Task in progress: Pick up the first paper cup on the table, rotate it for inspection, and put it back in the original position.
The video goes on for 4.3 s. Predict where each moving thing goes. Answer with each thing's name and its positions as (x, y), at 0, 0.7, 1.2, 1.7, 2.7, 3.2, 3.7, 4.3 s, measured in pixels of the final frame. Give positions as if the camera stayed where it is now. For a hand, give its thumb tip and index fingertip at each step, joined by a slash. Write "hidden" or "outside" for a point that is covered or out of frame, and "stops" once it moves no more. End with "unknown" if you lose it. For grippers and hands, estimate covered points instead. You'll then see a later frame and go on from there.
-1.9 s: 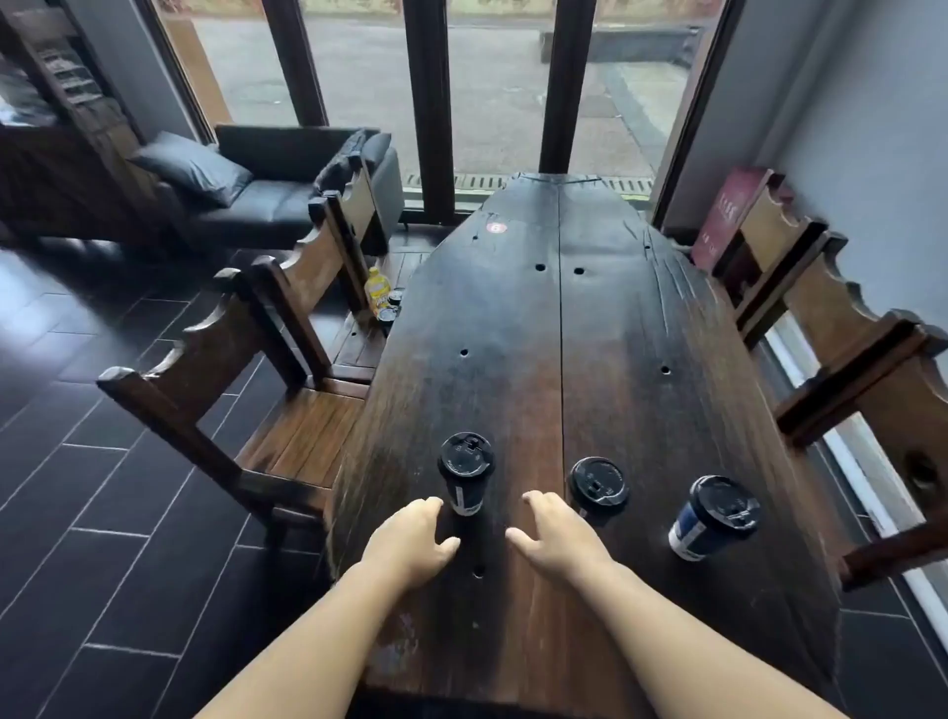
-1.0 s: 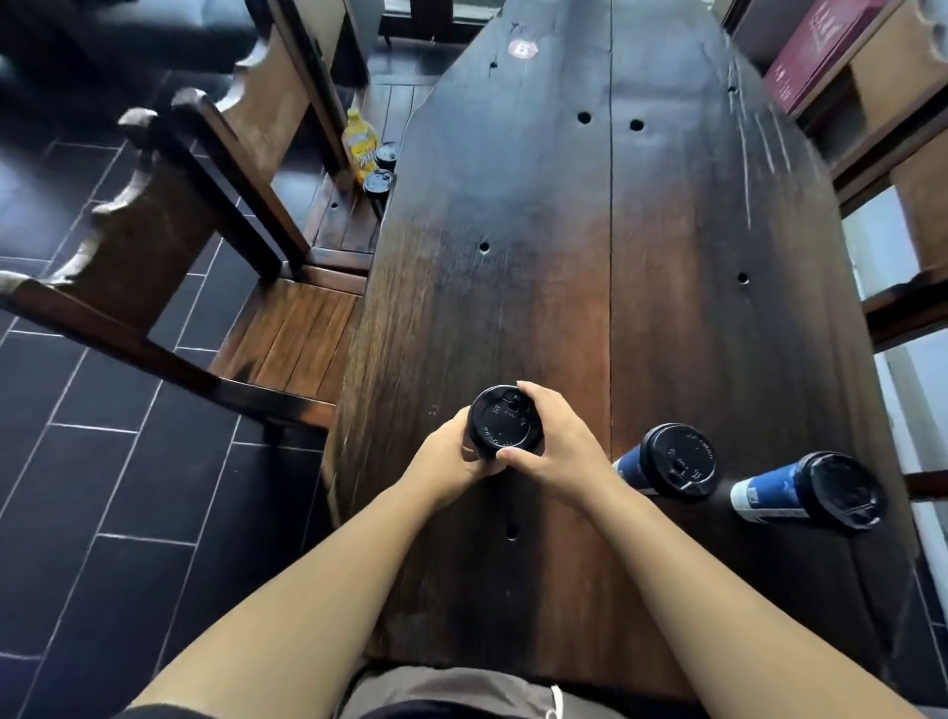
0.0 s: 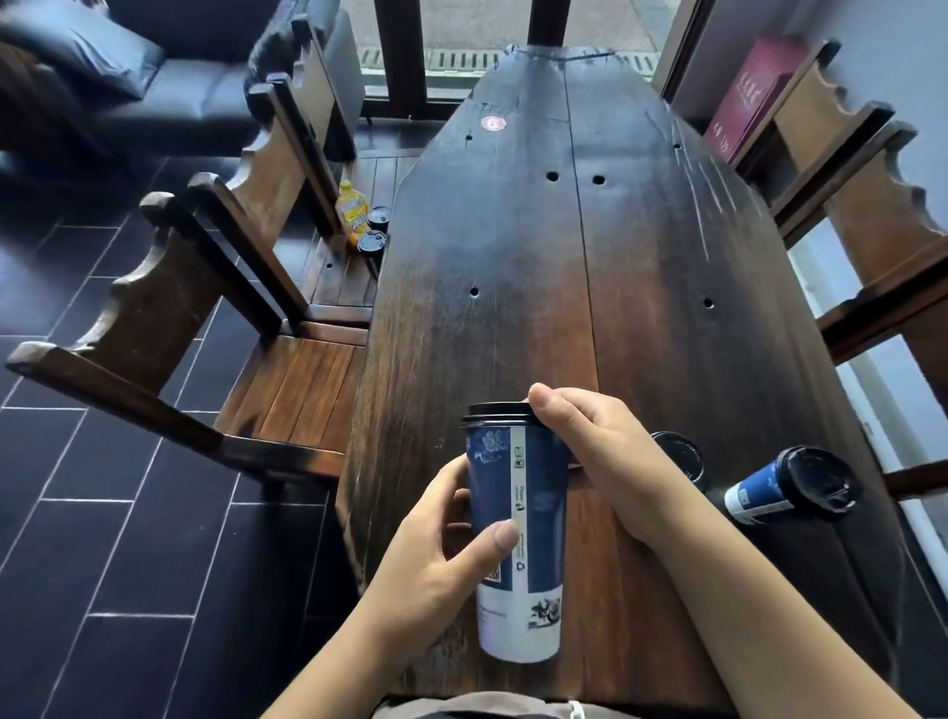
blue and white paper cup with black lid: (517, 531) (511, 502) (505, 446) (493, 462) (494, 474) (506, 472) (516, 466) (500, 433)
left hand: (525, 532)/(504, 455) (527, 510)/(508, 449) (511, 492)/(499, 432) (508, 488)/(495, 441) (507, 493)/(494, 461) (516, 497)/(501, 447) (522, 446)/(507, 418) (499, 419)/(486, 404)
right hand: (531, 391)/(516, 426) (523, 416)/(521, 397) (512, 464)/(518, 409) (466, 413)/(480, 417) (474, 421)/(493, 438) (474, 394)/(492, 422) (526, 356)/(524, 346) (544, 339)/(522, 356)

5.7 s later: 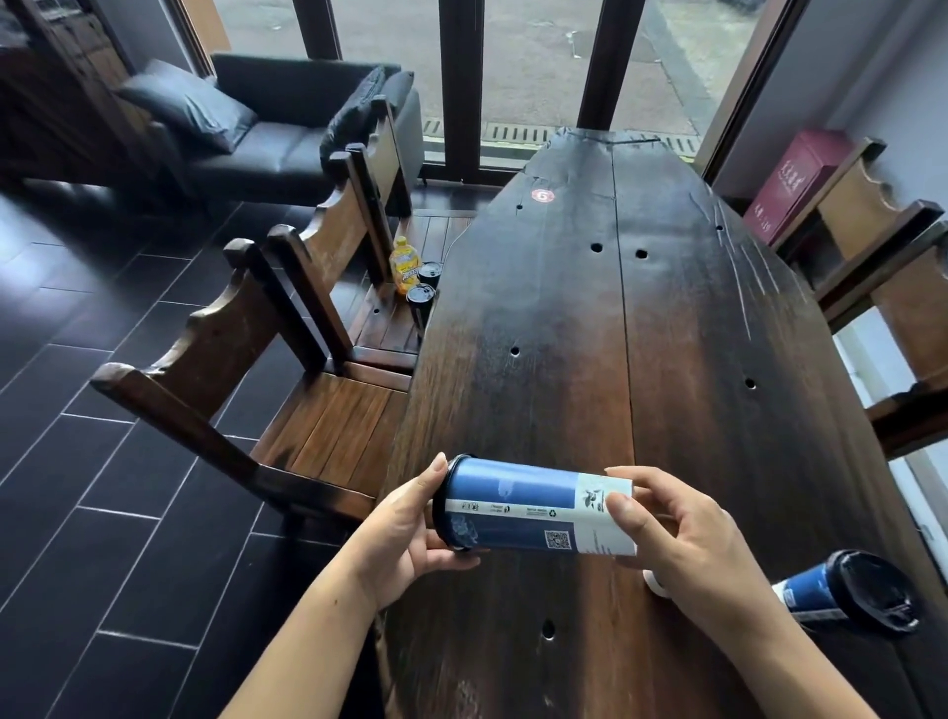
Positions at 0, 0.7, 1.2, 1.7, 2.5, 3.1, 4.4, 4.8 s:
blue and white paper cup with black lid: (533, 507) (534, 541) (536, 528) (531, 534) (540, 536) (538, 537) (548, 541) (548, 516)
left hand: (454, 457)/(478, 475) (458, 472)/(493, 511) (463, 508)/(481, 488) (446, 473)/(486, 502) (462, 517)/(480, 494) (462, 486)/(495, 518) (467, 498)/(497, 499) (517, 426)/(502, 412)
right hand: (627, 499)/(602, 483) (599, 530)/(591, 496) (630, 509)/(607, 500) (609, 539)/(594, 484) (630, 517)/(608, 496) (609, 543)/(598, 491) (621, 535)/(597, 508) (554, 597)/(547, 553)

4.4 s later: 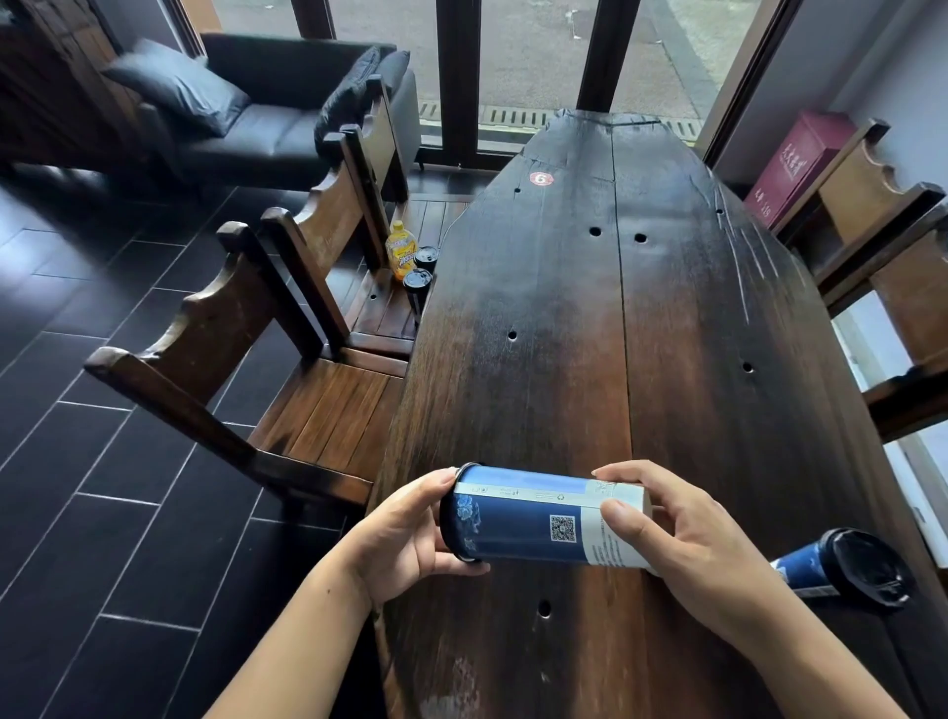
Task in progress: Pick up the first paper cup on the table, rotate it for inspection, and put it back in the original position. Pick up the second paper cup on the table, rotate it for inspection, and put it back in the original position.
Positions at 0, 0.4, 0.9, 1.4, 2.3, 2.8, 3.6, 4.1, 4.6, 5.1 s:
blue and white paper cup with black lid: (544, 517) (544, 493) (547, 479) (537, 440) (521, 435) stops
blue and white paper cup with black lid: hidden (697, 534) (697, 534) (697, 534) (697, 534) (697, 534) (697, 534) (693, 538) (693, 549) (630, 558)
left hand: (463, 477)/(494, 478) (513, 403)/(498, 392) (547, 469)/(535, 434) (524, 464)/(530, 426) (510, 468)/(512, 423) (504, 510)/(489, 465) (634, 566)/(632, 519) (682, 573)/(694, 514) (692, 582)/(696, 520) (670, 566)/(636, 490)
right hand: (617, 510)/(592, 485) (550, 573)/(543, 531) (558, 492)/(555, 462) (535, 476)/(543, 438) (519, 466)/(528, 430) (543, 502)/(555, 476) (693, 542)/(698, 514) (690, 554)/(718, 495) (701, 525)/(719, 476) (672, 447)/(635, 449)

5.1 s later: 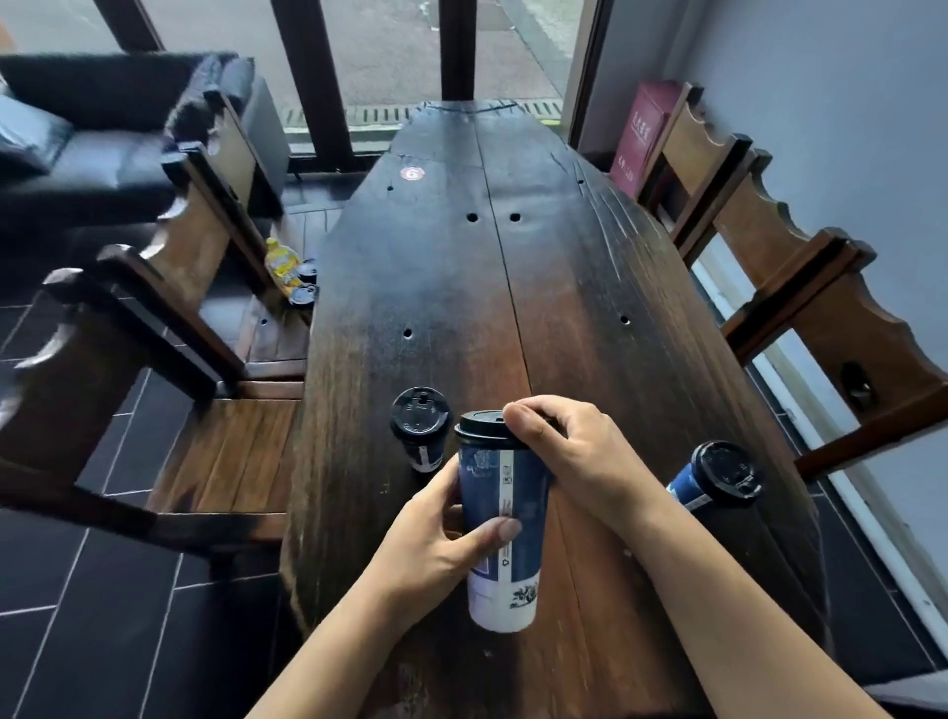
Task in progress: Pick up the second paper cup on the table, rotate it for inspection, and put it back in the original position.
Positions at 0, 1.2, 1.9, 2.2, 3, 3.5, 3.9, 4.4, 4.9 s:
blue and white paper cup with black lid: (502, 520) (465, 517) (475, 514) (500, 512) (498, 527) (499, 525) (502, 520) (442, 495) (449, 477)
left hand: (529, 518)/(507, 456) (476, 503)/(466, 451) (483, 564)/(470, 491) (511, 545)/(500, 484) (516, 546)/(503, 513) (515, 545)/(501, 506) (512, 558)/(503, 493) (456, 488)/(441, 438) (451, 451)/(444, 437)
right hand: (512, 410)/(500, 418) (457, 383)/(464, 429) (467, 503)/(477, 466) (476, 466)/(489, 463) (481, 473)/(492, 477) (482, 470)/(493, 479) (474, 451)/(481, 461) (443, 394)/(439, 363) (439, 349)/(443, 354)

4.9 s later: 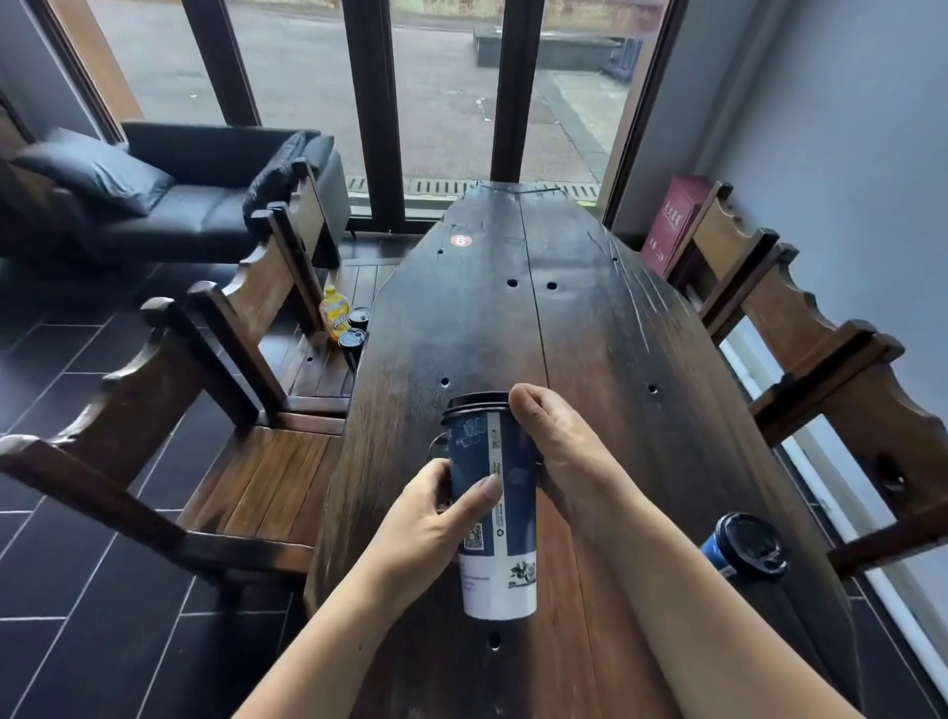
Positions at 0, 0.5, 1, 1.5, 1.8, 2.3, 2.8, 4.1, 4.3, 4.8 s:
blue and white paper cup with black lid: (495, 504) (467, 473) (469, 506) (471, 499) (469, 513) (482, 515) (466, 522) (473, 512) stops
left hand: (501, 480)/(489, 471) (477, 490)/(459, 488) (387, 473)/(419, 512) (382, 479)/(421, 524) (392, 478)/(426, 509) (399, 496)/(428, 503) (389, 482)/(429, 511) (398, 492)/(424, 489) (402, 495)/(423, 486) (399, 475)/(434, 498)
right hand: (502, 390)/(494, 398) (527, 507)/(524, 507) (530, 472)/(522, 487) (529, 496)/(520, 463) (527, 510)/(518, 461) (549, 471)/(545, 498) (522, 511)/(519, 475) (551, 474)/(529, 478) (547, 471)/(533, 494) (537, 513)/(528, 479)

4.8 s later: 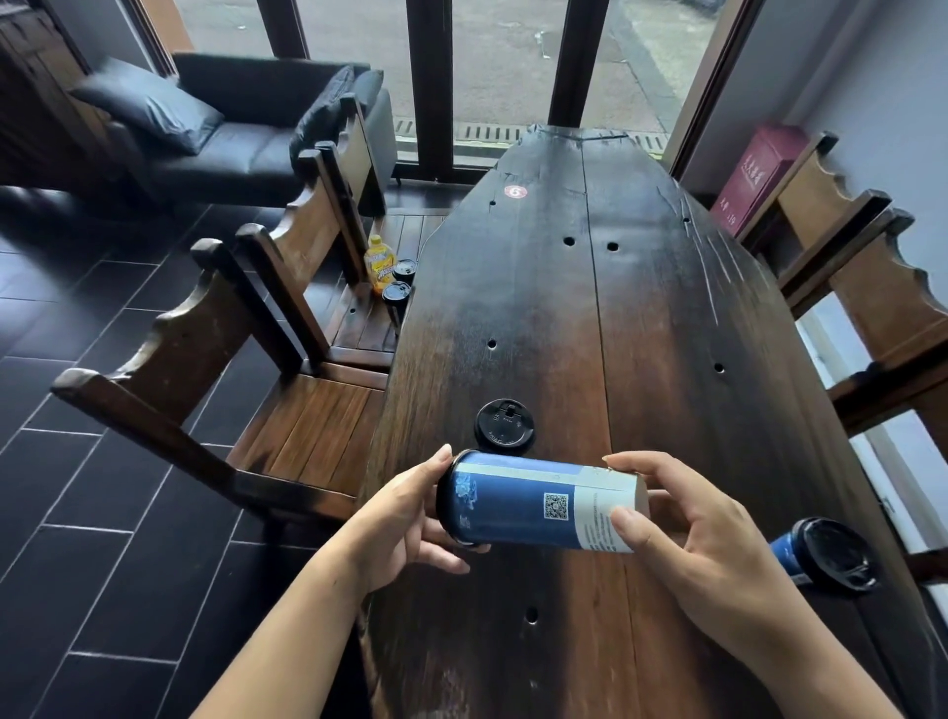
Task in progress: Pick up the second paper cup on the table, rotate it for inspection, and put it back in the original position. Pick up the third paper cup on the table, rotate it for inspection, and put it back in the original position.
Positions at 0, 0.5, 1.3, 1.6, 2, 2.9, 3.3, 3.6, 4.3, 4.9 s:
blue and white paper cup with black lid: (539, 503) (558, 503) (574, 484) (590, 524) (617, 521) (627, 435) stops
left hand: (453, 448)/(485, 472) (470, 457)/(494, 462) (560, 485)/(551, 452) (582, 523)/(567, 466) (595, 519)/(580, 467) (605, 468)/(602, 435) (602, 472)/(601, 430) (604, 482)/(594, 436) (601, 527)/(583, 485) (761, 579)/(749, 517)
right hand: (616, 512)/(604, 470) (643, 509)/(621, 476) (574, 564)/(580, 501) (605, 512)/(591, 492) (622, 519)/(612, 496) (626, 466)/(629, 429) (625, 473)/(634, 434) (619, 495)/(634, 446) (652, 538)/(666, 519) (818, 545)/(852, 498)

